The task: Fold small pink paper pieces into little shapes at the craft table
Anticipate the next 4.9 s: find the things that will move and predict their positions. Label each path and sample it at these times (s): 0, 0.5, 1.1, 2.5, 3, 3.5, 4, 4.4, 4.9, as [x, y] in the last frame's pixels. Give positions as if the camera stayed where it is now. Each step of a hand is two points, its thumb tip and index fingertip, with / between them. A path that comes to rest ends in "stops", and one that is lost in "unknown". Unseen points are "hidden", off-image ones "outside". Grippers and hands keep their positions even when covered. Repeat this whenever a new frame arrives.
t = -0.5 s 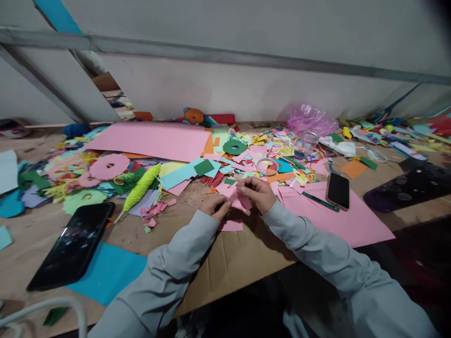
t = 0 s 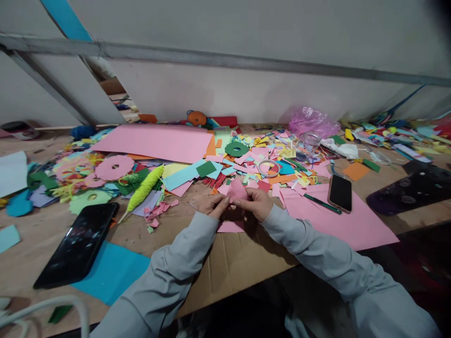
small pink paper piece: [237, 192] [236, 192] [235, 195] [235, 196] [238, 191] [236, 191] [231, 190] [240, 203] [238, 194]
left hand: [231, 197]/[231, 206] [229, 195]/[227, 203] [229, 197]/[225, 201] [231, 196]/[225, 203] [231, 196]/[229, 206] [228, 196]/[227, 203] [226, 195]/[224, 203] [237, 207]/[235, 214] [233, 198]/[231, 206]
right hand: [232, 201]/[238, 203] [232, 204]/[240, 204] [231, 206]/[240, 205] [229, 206]/[236, 206] [234, 199]/[238, 200] [232, 202]/[237, 203] [240, 195]/[244, 188] [237, 199]/[241, 197] [235, 203]/[237, 198]

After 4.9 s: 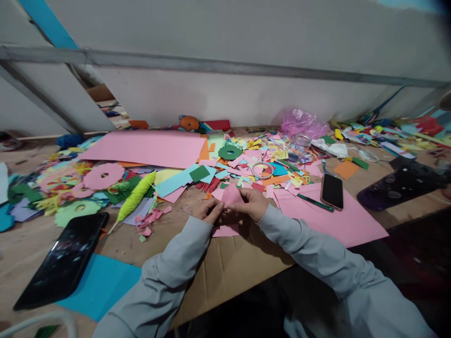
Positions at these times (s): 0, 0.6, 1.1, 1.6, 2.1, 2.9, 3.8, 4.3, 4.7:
small pink paper piece: [231, 197] [217, 193] [216, 191] [213, 190] [217, 189] [217, 191] [223, 194] [224, 197] [226, 199]
thin pink paper strip: hidden [237, 195] [243, 184] [233, 188] [234, 194] [235, 193] hidden hidden hidden
left hand: [226, 202]/[225, 210] [215, 195]/[212, 206] [215, 196]/[212, 202] [214, 195]/[211, 199] [218, 197]/[215, 202] [219, 198]/[215, 205] [224, 202]/[221, 208] [227, 204]/[223, 209] [229, 207]/[224, 211]
right hand: [228, 207]/[231, 202] [244, 200]/[241, 195] [248, 188]/[249, 186] [239, 191]/[237, 196] [233, 197]/[231, 205] [232, 197]/[235, 206] [230, 199]/[237, 207] [229, 199]/[232, 204] [228, 200]/[233, 204]

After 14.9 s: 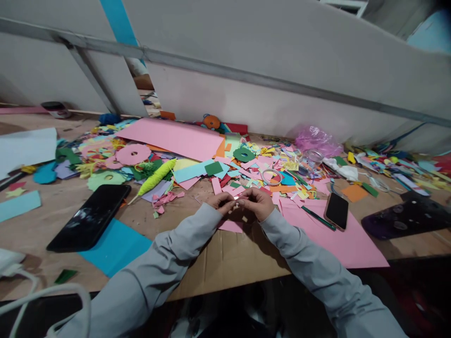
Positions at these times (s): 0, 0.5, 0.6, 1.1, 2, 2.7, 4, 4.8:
right hand: [238, 201]/[242, 199] [243, 200]/[236, 201] [244, 200]/[235, 201] [239, 205]/[234, 202] [236, 204]/[239, 202] [234, 209]/[232, 204] [237, 204]/[240, 204] [235, 205]/[239, 206]

